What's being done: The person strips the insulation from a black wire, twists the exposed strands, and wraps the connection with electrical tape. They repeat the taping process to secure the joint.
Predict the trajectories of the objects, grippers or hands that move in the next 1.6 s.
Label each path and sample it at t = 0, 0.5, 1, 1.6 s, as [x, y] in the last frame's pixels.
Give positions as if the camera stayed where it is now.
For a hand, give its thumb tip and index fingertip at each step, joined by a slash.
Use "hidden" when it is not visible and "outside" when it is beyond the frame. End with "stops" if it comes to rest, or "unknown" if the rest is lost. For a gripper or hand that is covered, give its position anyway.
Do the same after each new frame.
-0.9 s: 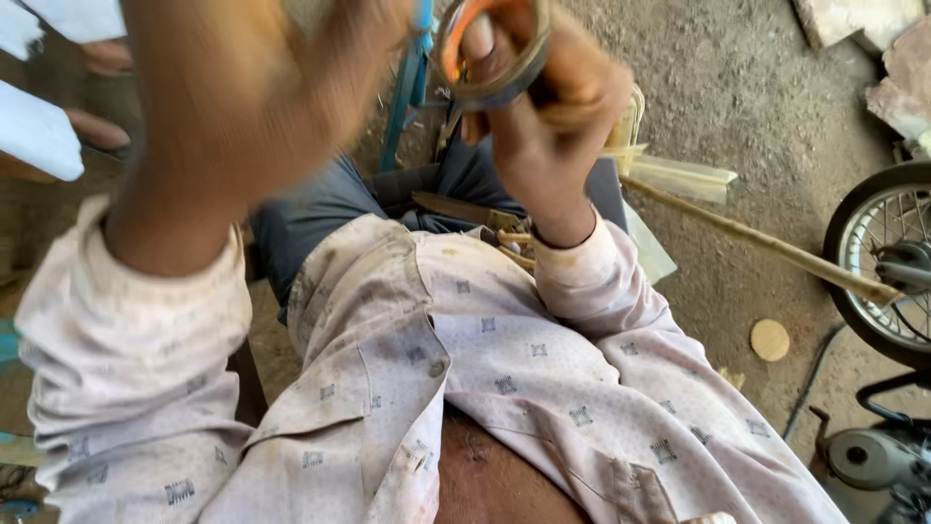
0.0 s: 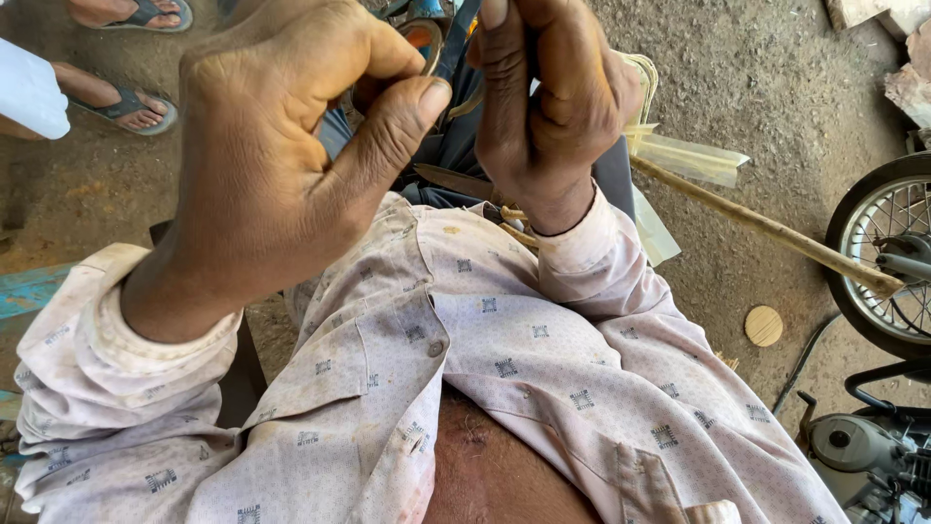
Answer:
roll of black electrical tape: [465, 70] [462, 69] outside hidden
right hand: outside outside/[496, 6] outside outside

